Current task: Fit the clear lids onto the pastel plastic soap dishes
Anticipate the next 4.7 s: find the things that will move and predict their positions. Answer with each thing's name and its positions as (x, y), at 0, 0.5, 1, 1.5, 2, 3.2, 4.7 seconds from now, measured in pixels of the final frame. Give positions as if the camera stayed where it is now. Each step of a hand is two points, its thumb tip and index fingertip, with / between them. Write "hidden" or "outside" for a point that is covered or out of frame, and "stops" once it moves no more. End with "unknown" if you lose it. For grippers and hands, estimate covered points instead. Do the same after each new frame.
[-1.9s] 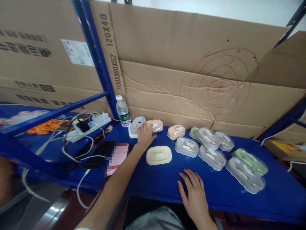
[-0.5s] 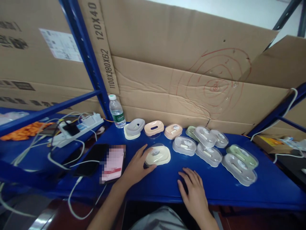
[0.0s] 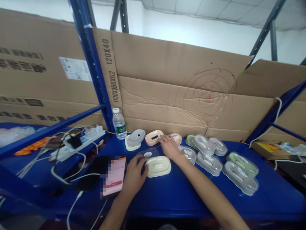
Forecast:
peach soap dish insert: (154, 137) (160, 144) (166, 146) (160, 158) (156, 164) (158, 166) (155, 159)
cream soap dish base: (159, 166) (159, 166) (159, 166) (159, 166) (155, 174) hidden hidden
clear lid: (148, 155) (148, 155) (148, 155) (148, 155) (148, 155) (152, 150) (156, 155)
left hand: (146, 164)/(148, 159) (152, 171)/(155, 171) (150, 168)/(151, 164) (146, 164)/(145, 153) (146, 165)/(149, 157) (148, 155)/(150, 149) (151, 166)/(153, 160)
right hand: (162, 144)/(157, 141) (165, 154)/(163, 149) (171, 157)/(168, 152) (164, 167)/(161, 162) (161, 174)/(155, 169) (164, 168)/(159, 155) (164, 164)/(160, 155)

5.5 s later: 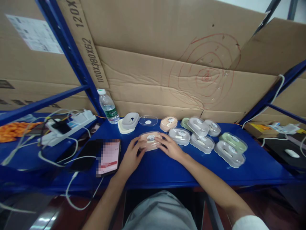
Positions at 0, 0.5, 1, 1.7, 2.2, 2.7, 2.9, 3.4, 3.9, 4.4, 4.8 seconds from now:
peach soap dish insert: (150, 142) (151, 141) (175, 123) stops
clear lid: (150, 139) (151, 138) (175, 121) stops
gray soap dish insert: (130, 121) (130, 121) (132, 118) (149, 144) (156, 144) (153, 141) (149, 144) (149, 147) (148, 148) (152, 152) (151, 152)
cream soap dish base: (125, 128) (125, 128) (125, 128) (125, 128) (133, 131) (147, 153) (147, 155) hidden hidden hidden hidden
clear lid: (148, 121) (148, 121) (148, 121) (148, 121) (148, 121) (148, 121) (148, 121) (148, 121) (149, 124) (153, 140) (151, 148)
left hand: (144, 148)/(146, 143) (140, 149)/(145, 142) (137, 124)/(133, 117) (144, 142)/(145, 140) (139, 138)/(136, 134) (143, 160)/(145, 153) (143, 158)/(146, 148) (145, 158)/(146, 153) (145, 159)/(146, 152) (148, 162)/(147, 153) (148, 162)/(145, 145)
right hand: (158, 146)/(154, 138) (157, 148)/(155, 135) (176, 128)/(180, 120) (155, 154)/(149, 147) (157, 151)/(155, 147) (158, 148)/(153, 146) (156, 152)/(149, 151) (153, 152)/(146, 149) (145, 130)/(144, 129) (167, 135)/(166, 130) (161, 146)/(161, 140)

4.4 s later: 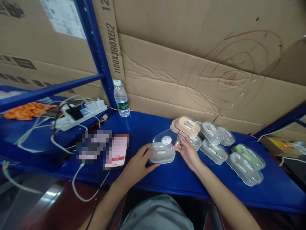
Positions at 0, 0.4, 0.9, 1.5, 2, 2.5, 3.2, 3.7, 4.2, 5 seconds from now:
gray soap dish insert: (162, 153) (162, 152) (160, 152) (159, 145) (150, 125) (153, 120) (161, 134) (158, 133) (161, 129) (163, 127)
cream soap dish base: hidden hidden hidden hidden hidden hidden hidden hidden (158, 137) (154, 142)
clear lid: (166, 141) (163, 149) (161, 149) (161, 142) (152, 121) (155, 117) (165, 130) (159, 121) (157, 118) (157, 118)
left hand: (156, 162)/(156, 153) (155, 161)/(155, 144) (156, 160)/(156, 144) (153, 157)/(157, 151) (156, 131)/(154, 122) (156, 122)/(153, 117) (157, 123)/(155, 119) (154, 124)/(160, 120) (158, 131)/(162, 127) (158, 131)/(161, 130)
right hand: (181, 138)/(178, 131) (171, 148)/(172, 141) (165, 161)/(162, 146) (170, 152)/(165, 141) (169, 153)/(164, 149) (187, 119)/(189, 108) (164, 127)/(160, 122) (160, 138)/(156, 134) (160, 134)/(157, 130) (162, 145)/(158, 145)

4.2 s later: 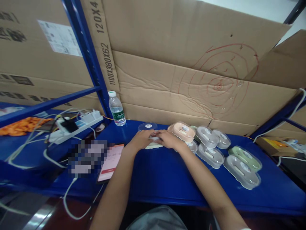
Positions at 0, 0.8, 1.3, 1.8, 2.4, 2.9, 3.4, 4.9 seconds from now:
peach soap dish insert: (184, 132) (184, 132) (184, 132) (184, 132) (184, 132) (178, 130) (162, 125) (157, 138)
cream soap dish base: hidden hidden hidden hidden hidden hidden (159, 127) (144, 123)
clear lid: (184, 129) (184, 129) (182, 128) (181, 128) (162, 126) (148, 126) (141, 125) hidden
gray soap dish insert: (154, 137) (156, 135) (151, 134) (148, 135) (141, 137) stops
cream soap dish base: (154, 145) (150, 151) (155, 151) stops
left hand: (153, 139)/(157, 135) (154, 139)/(157, 137) (151, 141)/(155, 134) (156, 139)/(156, 132) (159, 123)/(153, 114) (151, 127)/(144, 118) (160, 123)/(157, 118) (146, 129)/(140, 123)
right hand: (155, 142)/(153, 138) (158, 153)/(154, 153) (175, 131)/(172, 124) (181, 137)/(180, 123) (163, 136)/(161, 116) (177, 138)/(175, 126) (162, 127)/(162, 131) (159, 141)/(157, 144)

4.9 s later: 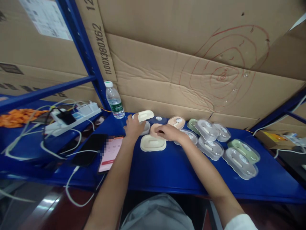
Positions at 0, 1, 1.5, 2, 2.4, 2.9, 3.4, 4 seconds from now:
peach soap dish insert: (157, 131) (162, 133) (162, 134) (162, 136) (161, 133) (161, 132) (163, 135) (163, 135)
clear lid: (177, 121) (165, 132) hidden hidden hidden hidden hidden hidden
gray soap dish insert: (189, 138) (189, 138) (189, 138) (189, 138) (189, 138) (189, 138) (189, 138) (188, 149)
clear lid: (190, 135) (190, 135) (190, 135) (190, 135) (190, 135) (190, 135) (190, 135) (187, 144)
left hand: (145, 122)/(139, 115) (173, 136)/(174, 138) (172, 135)/(172, 135) (173, 137)/(171, 135) (173, 139)/(173, 133) (171, 134)/(171, 123) (169, 130)/(169, 126) (177, 152)/(179, 143)
right hand: (159, 134)/(156, 137) (175, 122)/(174, 117) (171, 126)/(171, 126) (171, 128)/(171, 129) (168, 118)/(168, 121) (173, 113)/(172, 117) (171, 116)/(168, 116) unknown

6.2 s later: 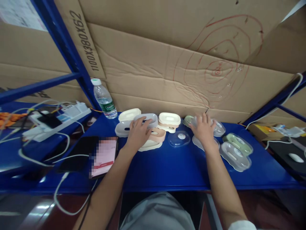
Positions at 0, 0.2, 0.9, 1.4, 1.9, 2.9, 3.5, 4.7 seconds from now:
gray soap dish insert: (203, 125) (204, 124) (180, 121) (180, 121) (181, 124) (161, 121) (179, 117) (184, 125)
clear lid: (203, 123) (204, 122) (179, 119) (154, 124) (164, 122) hidden (167, 122) (167, 122)
cream soap dish base: hidden hidden hidden hidden hidden (156, 125) (140, 109) (143, 113)
left hand: (150, 128)/(152, 121) (153, 128)/(154, 121) (157, 130)/(156, 121) (154, 124)/(156, 119) (160, 129)/(162, 124) (160, 125)/(151, 110) (140, 109)/(129, 102) (153, 119)/(152, 112)
right hand: (190, 124)/(194, 115) (200, 125)/(202, 118) (180, 124)/(182, 117) (185, 118)/(187, 113) (176, 125)/(175, 118) (166, 135)/(163, 126) (184, 121)/(182, 118) (196, 135)/(197, 124)

